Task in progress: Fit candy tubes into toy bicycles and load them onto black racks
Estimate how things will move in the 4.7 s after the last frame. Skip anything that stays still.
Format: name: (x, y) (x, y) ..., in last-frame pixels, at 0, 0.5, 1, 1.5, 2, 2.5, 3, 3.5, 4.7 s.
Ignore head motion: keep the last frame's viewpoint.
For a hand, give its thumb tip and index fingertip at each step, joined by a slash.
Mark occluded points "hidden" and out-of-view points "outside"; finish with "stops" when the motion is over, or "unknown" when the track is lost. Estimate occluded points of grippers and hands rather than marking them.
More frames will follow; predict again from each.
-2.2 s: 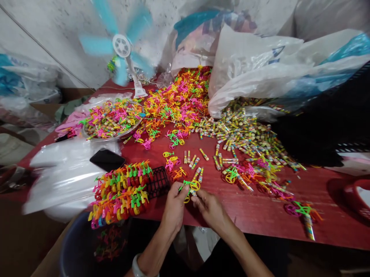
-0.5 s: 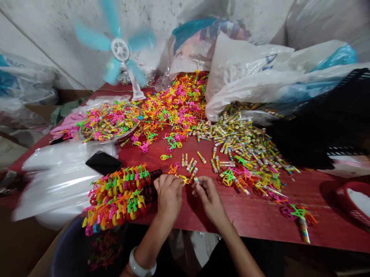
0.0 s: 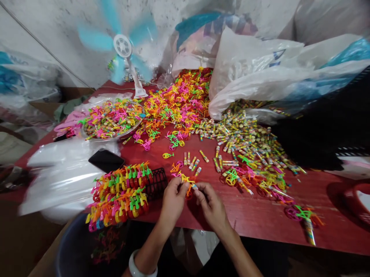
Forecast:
yellow toy bicycle with orange wheels: (187, 182) (187, 181) (202, 184) (230, 177) (230, 177) (230, 177) (230, 177) (230, 177) hidden
candy tube: (195, 189) (194, 188) (206, 192) hidden hidden hidden hidden hidden hidden
pink toy bicycle with yellow wheel: (176, 170) (176, 170) (176, 170) (184, 183) (186, 180) (187, 179) (185, 178) (185, 178) hidden
candy tube: (198, 172) (198, 172) (198, 172) (198, 172) (197, 169) (192, 186) (188, 185) (188, 183) hidden
candy tube: (195, 165) (195, 165) (195, 165) (195, 165) (195, 165) (195, 165) (195, 165) (195, 165) (186, 162)
left hand: (187, 183)/(185, 190) (185, 184)/(184, 189) (196, 185)/(198, 188) (179, 187)/(178, 180) (184, 181)/(186, 182) (187, 180)/(186, 185) (184, 179)/(184, 185) (183, 179)/(182, 185) (167, 166)/(170, 165)
right hand: (196, 191)/(193, 189) (195, 191)/(189, 190) (208, 193)/(204, 196) (200, 179)/(196, 173) (199, 169)/(200, 171) (193, 187)/(191, 188) (192, 187)/(190, 188) (191, 186)/(189, 188) (192, 167)/(184, 159)

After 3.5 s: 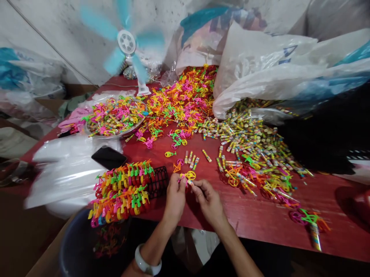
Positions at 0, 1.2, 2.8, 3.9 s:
green toy bicycle with yellow and purple wheels: hidden (170, 156) (184, 169) (186, 188)
candy tube: (195, 163) (188, 161) (185, 161) (192, 188)
left hand: (185, 179)/(183, 185) (169, 165)/(172, 163) (174, 225)/(175, 219) (188, 187)/(186, 188)
right hand: (193, 186)/(191, 188) (195, 166)/(186, 158) (184, 162)/(180, 160) (195, 189)/(190, 186)

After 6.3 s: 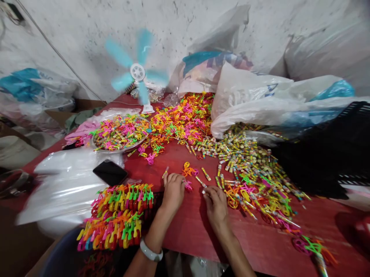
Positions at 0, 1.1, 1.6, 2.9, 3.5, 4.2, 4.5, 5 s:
pink toy bicycle with green handlebar: (187, 185) (194, 204) (191, 209) (194, 207) (194, 203) (265, 199) hidden hidden
candy tube: (202, 183) (204, 207) (204, 204) (202, 208) (195, 210) hidden hidden hidden
orange toy bicycle with yellow and purple wheels: (189, 170) (189, 170) (189, 170) (189, 170) (189, 170) (186, 175) (188, 180) (184, 186)
candy tube: hidden (205, 181) (205, 181) (205, 181) (205, 181) (205, 181) (203, 178) (207, 191)
left hand: (184, 183)/(187, 180) (190, 205)/(191, 200) (194, 208)/(192, 212) (197, 206)/(194, 211) (189, 203)/(189, 210) (191, 184)/(193, 177) (185, 184)/(189, 183) (183, 185)/(183, 183)
right hand: (207, 193)/(202, 191) (199, 206)/(196, 204) (197, 206)/(196, 205) (203, 213)/(200, 211) (198, 215)/(190, 208) (255, 193)/(264, 184) (209, 185)/(205, 179) (205, 190)/(203, 186)

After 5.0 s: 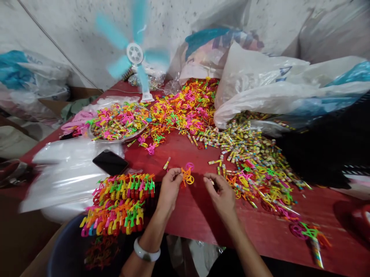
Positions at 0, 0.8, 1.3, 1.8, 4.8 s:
orange toy bicycle with yellow and purple wheels: (188, 175) (193, 185) (203, 191) (196, 193) hidden
candy tube: (209, 180) (203, 182) (209, 189) (203, 191) hidden
left hand: (184, 174)/(184, 173) (192, 181)/(191, 179) (189, 227)/(193, 229) (129, 255)/(130, 248) unknown
right hand: (206, 179)/(204, 175) (198, 179)/(196, 181) (207, 186)/(208, 192) (202, 189)/(201, 193) unknown

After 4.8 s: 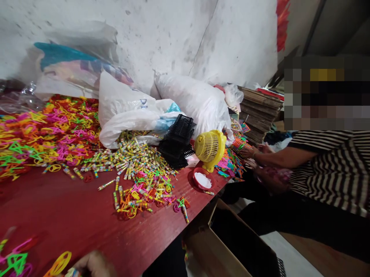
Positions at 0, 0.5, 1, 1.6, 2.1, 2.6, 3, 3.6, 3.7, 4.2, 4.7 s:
orange toy bicycle with yellow and purple wheels: hidden hidden (66, 273) outside (80, 267) (145, 196) hidden hidden hidden hidden hidden
green toy bicycle with pink handlebar: (16, 262) (16, 262) (16, 262) (16, 262) (16, 262) (35, 262) (39, 266) outside outside (44, 276) outside
candy tube: (106, 185) (106, 185) (106, 185) (106, 185) (106, 185) (106, 185) (101, 194) (67, 268) (68, 267) (63, 272) outside

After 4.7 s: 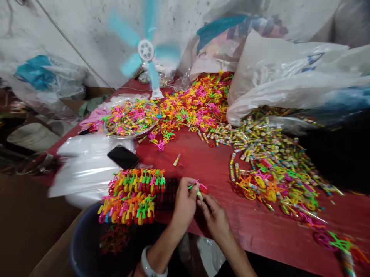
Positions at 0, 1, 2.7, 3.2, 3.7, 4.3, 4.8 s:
orange toy bicycle with yellow and purple wheels: hidden hidden hidden hidden (249, 176) (216, 173) (195, 178)
green toy bicycle with pink handlebar: (197, 187) (200, 202) hidden (188, 203) stops
black rack of toy bicycles: (138, 195) (166, 187) stops
left hand: (195, 186)/(196, 185) (171, 184)/(163, 168) (196, 180)/(198, 166) (202, 174)/(197, 161) (194, 168)/(195, 164) (194, 168)/(196, 163) (201, 171)/(200, 158)
right hand: (200, 200)/(193, 195) (192, 201)/(191, 196) unknown

